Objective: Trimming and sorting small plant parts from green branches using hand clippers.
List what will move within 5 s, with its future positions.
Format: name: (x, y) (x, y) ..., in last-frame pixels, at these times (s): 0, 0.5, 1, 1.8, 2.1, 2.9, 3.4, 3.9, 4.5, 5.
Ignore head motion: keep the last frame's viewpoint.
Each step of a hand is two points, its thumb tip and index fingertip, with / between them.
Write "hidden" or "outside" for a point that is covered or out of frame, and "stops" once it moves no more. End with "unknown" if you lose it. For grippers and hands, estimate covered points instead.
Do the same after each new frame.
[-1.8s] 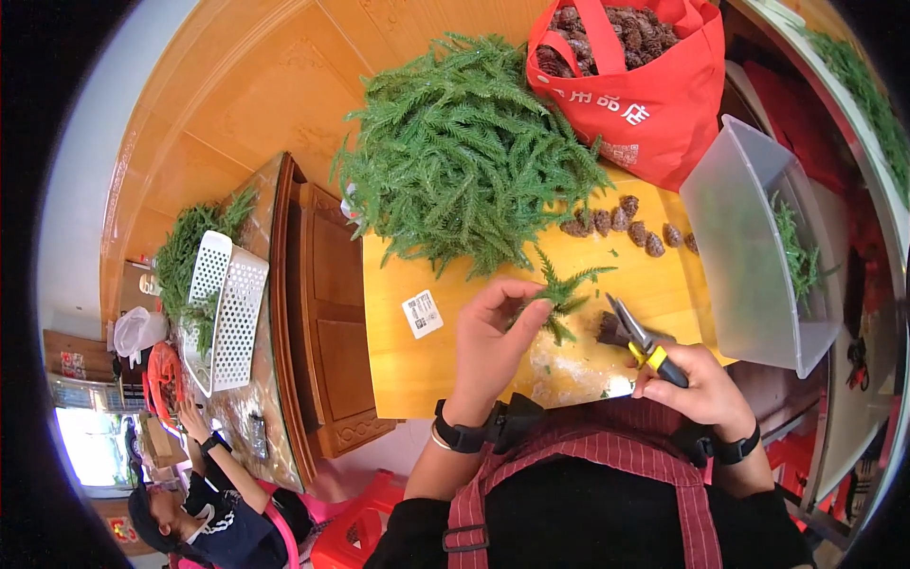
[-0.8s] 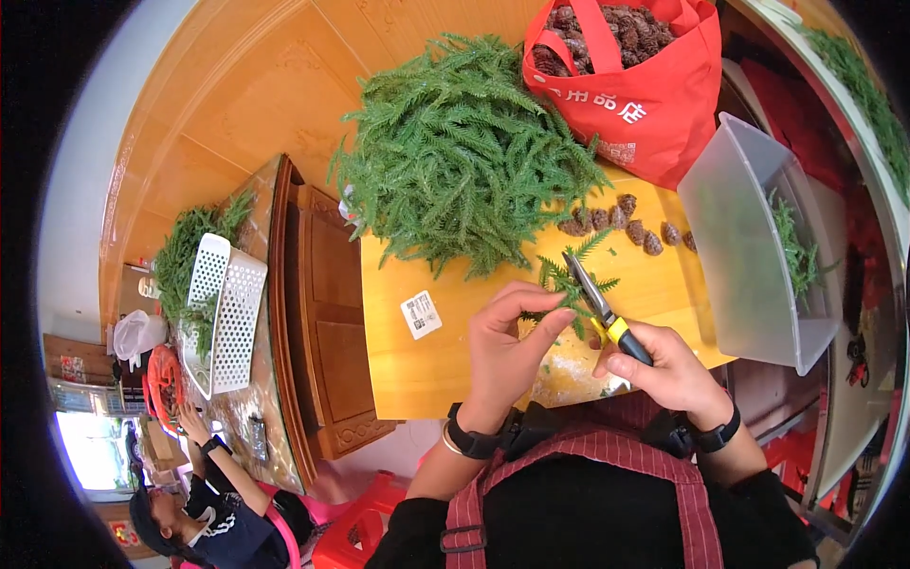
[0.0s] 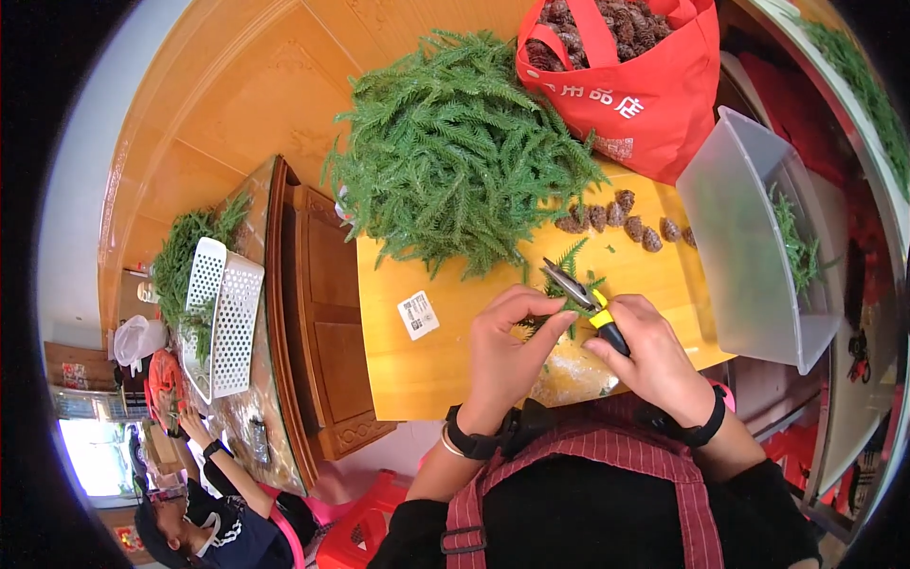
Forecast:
green pine sprig: (564, 296) (568, 299) (571, 300) (572, 311) (566, 303) (511, 316) (477, 324) stops
yellow and black pliers: (593, 306) (591, 307) (591, 307) (593, 307) (609, 295) (617, 277) (625, 279) (625, 279) (625, 279) hidden
small brown pine cone: (567, 223) (567, 223) (567, 223) (567, 223) (567, 223) (567, 223) (573, 218) (581, 211) (551, 264) (578, 272)
thin wire piece: hidden hidden hidden hidden hidden hidden hidden hidden (653, 240) (607, 278)
left hand: (568, 317)/(560, 306) (563, 315)/(556, 307) (566, 324)/(561, 312) (562, 333)/(562, 305) (560, 321)/(557, 294) (548, 316)/(547, 304) (577, 225)/(580, 220) (573, 206)/(579, 188) (532, 264)/(538, 242) (579, 296)/(555, 263)
right hand: (592, 344)/(608, 321) (592, 343)/(605, 326) (594, 339)/(612, 316) (589, 344)/(614, 339) (608, 335)/(613, 341) (641, 312)/(647, 298) (610, 334)/(616, 320) (581, 277)/(581, 278) (693, 229)/(687, 220) (631, 279)/(638, 273)

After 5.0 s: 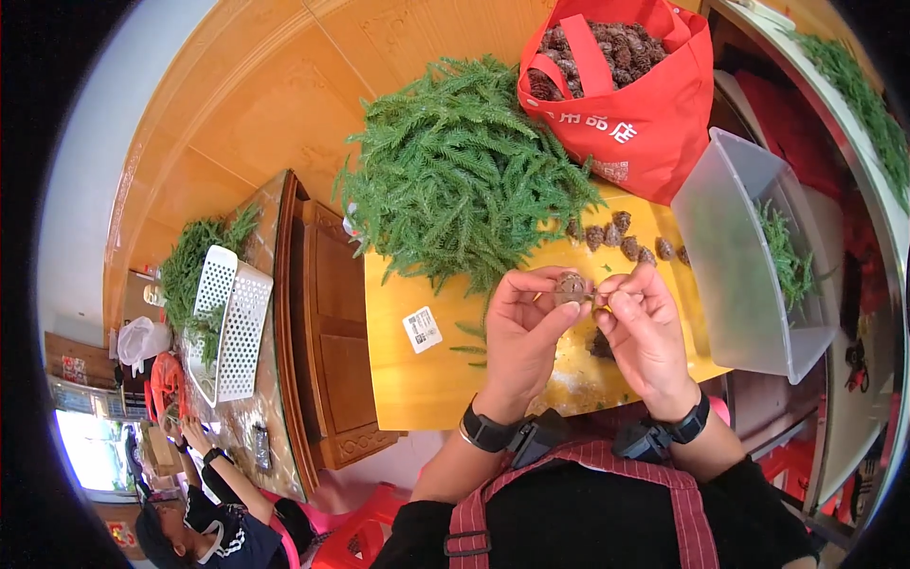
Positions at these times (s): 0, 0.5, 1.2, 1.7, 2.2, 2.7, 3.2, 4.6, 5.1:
small brown pine cone: (572, 289) (579, 296) (574, 300) (576, 301) (577, 302) (570, 302) (567, 306) (566, 321) (574, 325)
thin wire piece: (599, 294) (600, 296) (593, 298) (591, 298) (593, 298) (588, 304) (586, 307) (586, 319) (587, 315)
left hand: (572, 312)/(550, 281) (580, 318)/(562, 271) (550, 301)/(560, 277) (552, 301)/(560, 283) (545, 302)/(564, 282) (532, 291)/(547, 287) (540, 299)/(544, 295) (540, 301)/(553, 302) (554, 304)/(558, 312)
right hand: (621, 296)/(628, 290) (614, 299)/(624, 294) (600, 306)/(616, 303) (603, 307)/(618, 299) (605, 299)/(618, 295) (594, 313)/(611, 309) unknown

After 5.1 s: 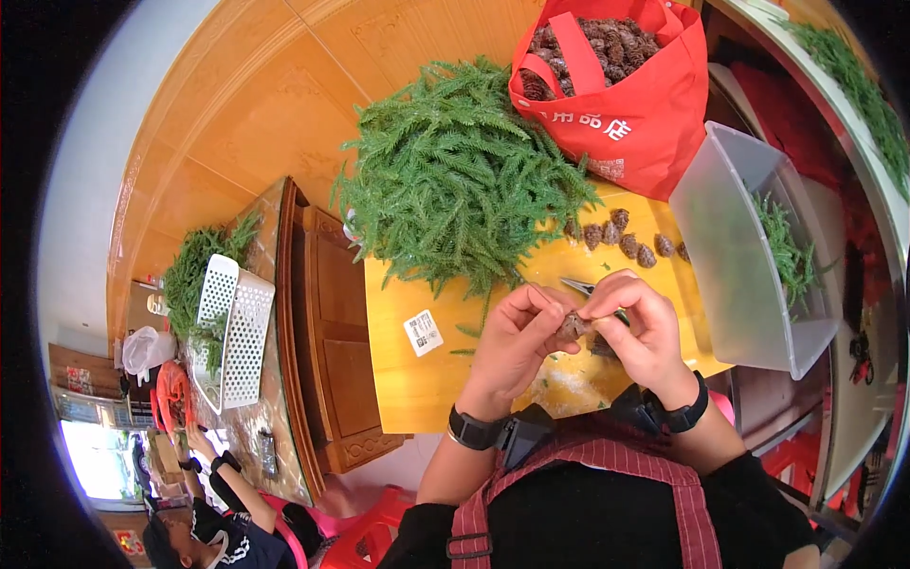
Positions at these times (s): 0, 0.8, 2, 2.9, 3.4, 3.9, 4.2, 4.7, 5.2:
small brown pine cone: (572, 326) (576, 355) (588, 340) (583, 345) (585, 346) (586, 338) (581, 332) stops
thin wire piece: (584, 316) (582, 334) (593, 325) (589, 334) (588, 335) (593, 323) (592, 315) (592, 297) (594, 314)
left hand: (551, 305)/(555, 313) (567, 333)/(576, 338) (579, 331)/(584, 326) (572, 331)/(576, 324) (577, 343)/(577, 332) (581, 339)/(579, 326) (580, 334)/(576, 321) (578, 334)/(577, 302) (575, 335)/(573, 301)
right hand: (598, 325)/(603, 316) (591, 367)/(569, 326) (603, 312)/(611, 307) (596, 344)/(595, 331) (592, 338)/(610, 280) (597, 326)/(606, 294) (600, 316)/(604, 296) (604, 306)/(604, 304) (608, 316)/(608, 313)

